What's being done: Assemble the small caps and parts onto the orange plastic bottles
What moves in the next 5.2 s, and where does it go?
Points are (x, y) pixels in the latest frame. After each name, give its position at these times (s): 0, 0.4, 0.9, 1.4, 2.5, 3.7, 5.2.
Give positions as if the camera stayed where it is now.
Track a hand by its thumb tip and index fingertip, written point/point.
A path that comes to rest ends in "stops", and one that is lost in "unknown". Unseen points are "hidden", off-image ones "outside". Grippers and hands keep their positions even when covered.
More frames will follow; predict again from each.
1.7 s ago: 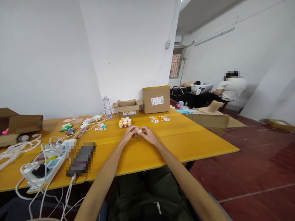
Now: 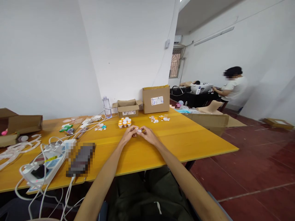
small orange and white bottle: (139, 131) (139, 131) (139, 131) (139, 131) (138, 130) hidden (130, 119)
left hand: (139, 128)/(139, 130) (139, 128)/(139, 130) (139, 129)/(139, 129) (139, 129)/(139, 129) (141, 133)/(138, 129) (125, 131)/(119, 126) (131, 124)/(123, 118)

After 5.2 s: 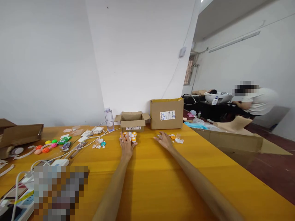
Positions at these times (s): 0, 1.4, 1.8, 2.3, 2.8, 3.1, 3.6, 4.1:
white round plastic base: hidden hidden (141, 156) (145, 161) stops
clear plastic cup: hidden hidden (140, 154) (145, 151) (150, 153) stops
left hand: (135, 142)/(127, 133) (138, 147)/(138, 139) (132, 154)/(135, 148) (136, 160)/(141, 155) (135, 160)/(140, 157) (135, 159)/(138, 159) (134, 156)/(135, 157) (131, 155)/(133, 156)
right hand: (153, 137)/(156, 134) (134, 158)/(136, 158) (133, 161)/(134, 153) (144, 147)/(143, 147) (148, 149)/(148, 146) (144, 160)/(143, 159) (144, 160)/(143, 162) (144, 161)/(143, 163)

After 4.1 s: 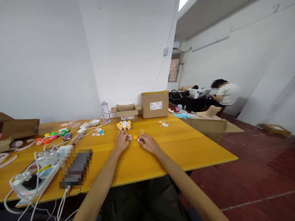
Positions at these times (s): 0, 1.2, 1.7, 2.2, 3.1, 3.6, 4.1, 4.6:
white round plastic base: (139, 140) (142, 140) (142, 142) (142, 142) (143, 142) (143, 143) (140, 145) (137, 147)
left hand: (128, 138)/(129, 139) (128, 135)/(128, 138) (126, 135)/(126, 138) (135, 140)/(136, 140) (140, 144)/(142, 145) (138, 141)/(139, 143) (135, 140)/(138, 141) (133, 137)/(136, 139)
right hand: (139, 141)/(138, 143) (140, 140)/(141, 139) (140, 143)/(140, 141) (140, 144)/(140, 142) (140, 141)/(142, 143) (140, 142)/(142, 144) (137, 144)/(138, 146) (135, 146)/(134, 148)

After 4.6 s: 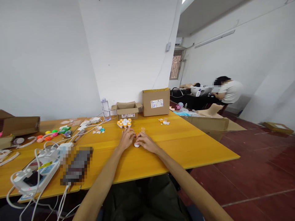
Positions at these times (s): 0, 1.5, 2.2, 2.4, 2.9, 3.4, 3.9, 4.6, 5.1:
left hand: (134, 135)/(136, 137) (135, 143)/(137, 145) (137, 143)/(137, 143) (138, 147)/(136, 143) (136, 145)/(136, 143) (137, 145)/(137, 142) (137, 145)/(136, 142) (137, 145)/(137, 142) (139, 148)/(136, 144)
right hand: (135, 143)/(134, 146) (139, 139)/(137, 141) (140, 139)/(138, 142) (140, 139)/(139, 142) (139, 138)/(138, 141) (138, 141)/(137, 143) (137, 141)/(136, 143) (140, 138)/(137, 141) (142, 137)/(139, 137)

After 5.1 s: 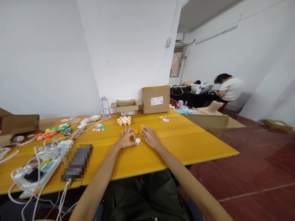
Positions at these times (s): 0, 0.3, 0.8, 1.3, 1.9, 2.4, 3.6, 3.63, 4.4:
right hand: (142, 134)/(139, 134) (141, 135)/(138, 135) (141, 135)/(139, 136) (141, 135)/(140, 137) (137, 138)/(137, 140) stops

